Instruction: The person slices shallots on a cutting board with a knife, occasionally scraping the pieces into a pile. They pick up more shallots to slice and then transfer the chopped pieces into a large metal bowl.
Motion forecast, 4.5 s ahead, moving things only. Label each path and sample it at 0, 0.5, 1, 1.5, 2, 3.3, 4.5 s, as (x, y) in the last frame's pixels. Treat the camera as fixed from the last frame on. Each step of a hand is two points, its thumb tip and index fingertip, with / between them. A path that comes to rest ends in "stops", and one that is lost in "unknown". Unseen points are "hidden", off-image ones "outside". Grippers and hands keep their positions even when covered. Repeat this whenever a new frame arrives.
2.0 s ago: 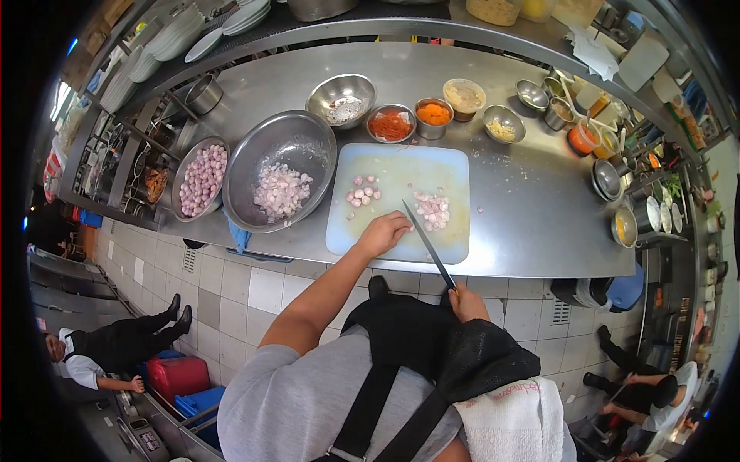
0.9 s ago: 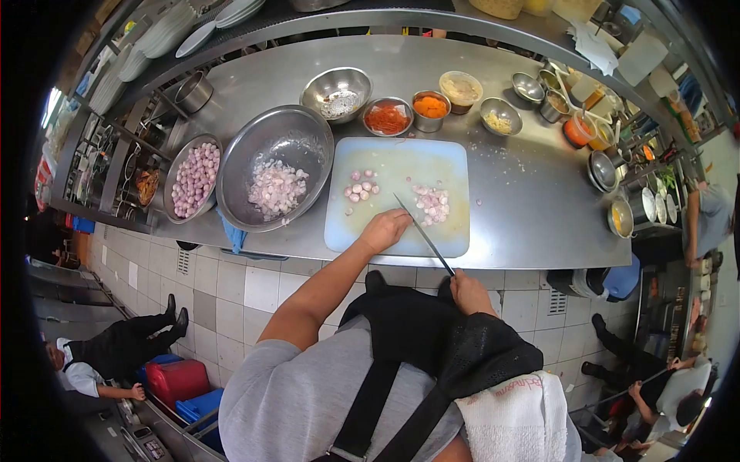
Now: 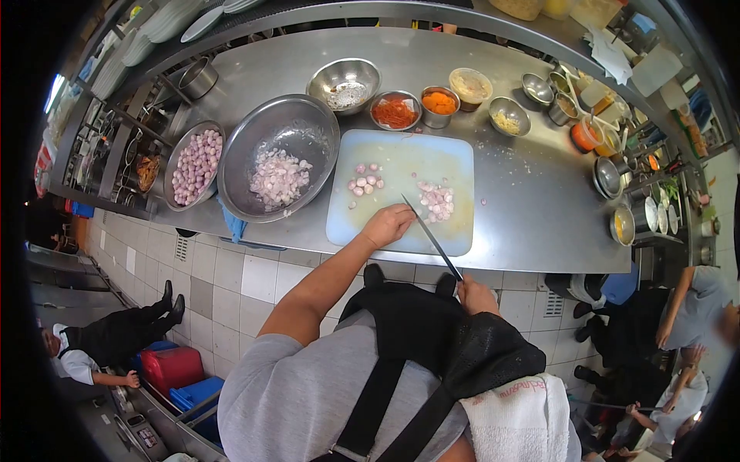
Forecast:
peeled shallot: hidden hidden (376, 174) (405, 210) (406, 216) stops
left hand: (409, 219)/(413, 216) (410, 219)/(413, 216) (379, 182)/(386, 171) (401, 213)/(409, 211) (407, 217)/(406, 215) (405, 218)/(412, 216) (412, 221)/(412, 220)
right hand: (460, 283)/(464, 281) (455, 279)/(460, 279) (459, 286)/(463, 285) (459, 283)/(461, 281) (455, 283)/(458, 283) (458, 271)/(462, 269) (458, 264)/(461, 265)

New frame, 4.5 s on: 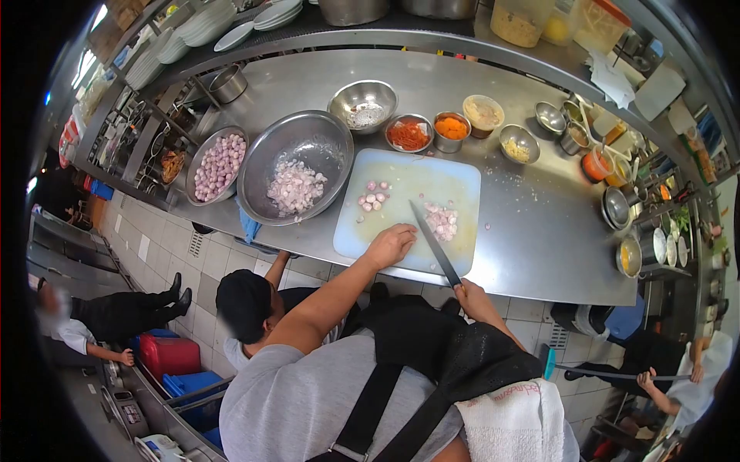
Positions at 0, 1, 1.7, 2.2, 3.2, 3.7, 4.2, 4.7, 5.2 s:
chef's knife with yellow handle: (441, 255) (435, 262) (432, 260) (433, 261) (436, 267) (427, 276) (438, 258) (438, 282) (505, 301)
left hand: (414, 238)/(414, 237) (411, 236)/(413, 234) (408, 234)/(412, 233) (409, 234)/(411, 233) (408, 234)/(410, 233) (407, 237)/(407, 235) (417, 247)/(421, 241) (450, 271)/(467, 257) (439, 213)/(445, 197)
right hand: (455, 283)/(458, 285) (452, 294)/(456, 291) (450, 293)/(455, 290) (451, 294)/(456, 292) (456, 302)/(459, 300) (454, 289)/(460, 278) (444, 302)/(453, 286) (432, 321)/(449, 307) (488, 342)/(500, 335)

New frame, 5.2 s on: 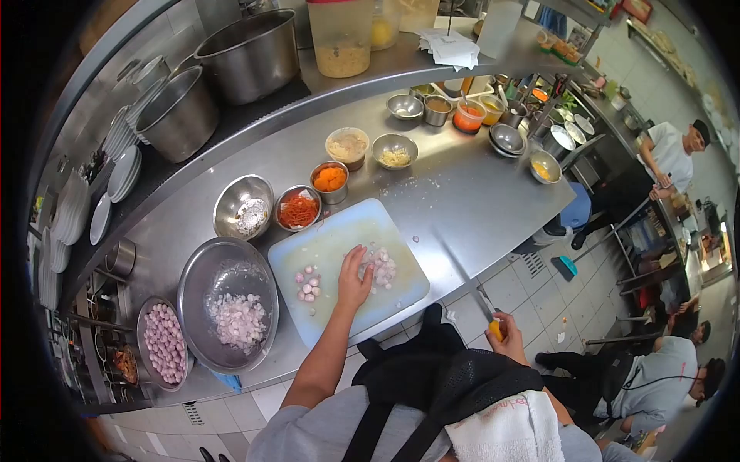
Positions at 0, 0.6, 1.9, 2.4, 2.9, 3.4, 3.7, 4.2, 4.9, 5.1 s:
chef's knife with yellow handle: (476, 289) (481, 254) (402, 273) (420, 310) (394, 317) (375, 298) (323, 310) (353, 303) (392, 300) (378, 306)
pile of chopped shallots: (380, 268) (380, 268) (374, 271) (382, 275) (389, 277) (360, 268) (273, 280) (220, 318) hidden hidden
left hand: (372, 263)/(367, 247) (418, 234)/(418, 236) (370, 276)/(343, 258) (383, 279)/(382, 261) (400, 280)/(394, 260) (367, 260)/(369, 250) (269, 272)/(262, 261) (211, 297)/(207, 293) (355, 309)/(346, 289) (348, 289)/(336, 272)
right hand: (489, 328)/(493, 315) (495, 284)/(495, 279) (437, 295)/(431, 281) (431, 341)/(426, 336) (393, 337)/(390, 337) (386, 323)/(385, 322) (340, 324)/(331, 312) (382, 339)/(375, 330) (407, 325)/(403, 313) (403, 324)/(398, 311)

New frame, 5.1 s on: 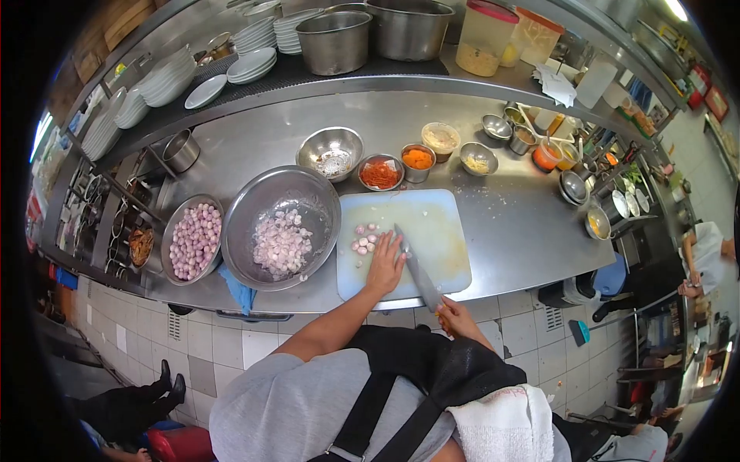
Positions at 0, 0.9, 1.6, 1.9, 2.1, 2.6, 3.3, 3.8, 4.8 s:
chef's knife with yellow handle: (422, 281) (412, 292) (351, 288) (425, 288) (443, 266) (442, 266) (450, 264) (458, 264) (339, 282)
peeled shallot: hidden hidden hidden hidden hidden hidden (411, 226) (403, 248) (375, 244)
left hand: (404, 253)/(401, 234) (410, 242)/(397, 227) (271, 205)/(266, 191) (268, 222)/(271, 218) (275, 222)/(272, 210) (381, 241)/(381, 225) (401, 221)/(407, 215) (402, 250)/(405, 238) (194, 224)/(205, 201)
right hand: (438, 304)/(437, 293) (427, 310)/(419, 297) (377, 330)/(375, 309) (417, 321)/(429, 308) (431, 308)/(446, 292) (450, 305)/(455, 287) (470, 295)/(466, 287) (461, 298)/(460, 290) (362, 299)/(358, 300)

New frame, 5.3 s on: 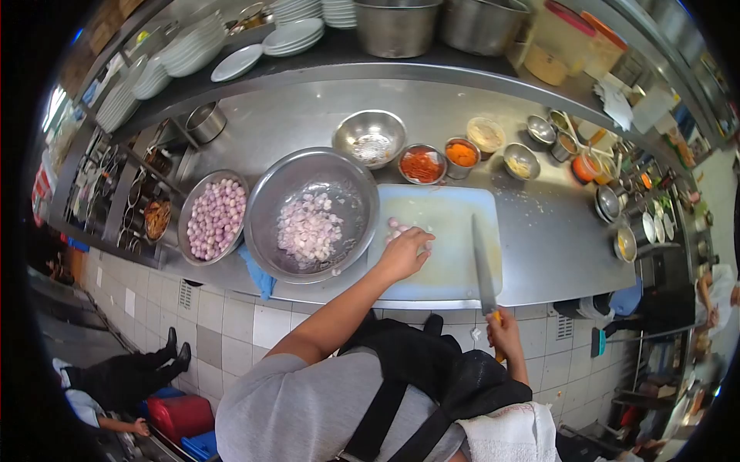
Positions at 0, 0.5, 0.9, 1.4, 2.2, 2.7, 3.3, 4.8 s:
chef's knife with yellow handle: (484, 277) (482, 286) (471, 283) (465, 280) (477, 287) (476, 286) (471, 281) (480, 289)
peeled shallot: (427, 246) (452, 256) (450, 253) (451, 254) stops
left hand: (429, 250)/(431, 235) (447, 261)/(460, 248) (446, 256)/(452, 254) (446, 257)/(451, 255) (450, 257)/(454, 255) stops
right hand: (487, 312)/(488, 309) (484, 323)/(484, 320) (478, 325)/(485, 301) (474, 325)/(478, 300) (482, 325)/(488, 302) (482, 328)/(487, 303) (482, 323)/(484, 298) (484, 330)/(492, 307)

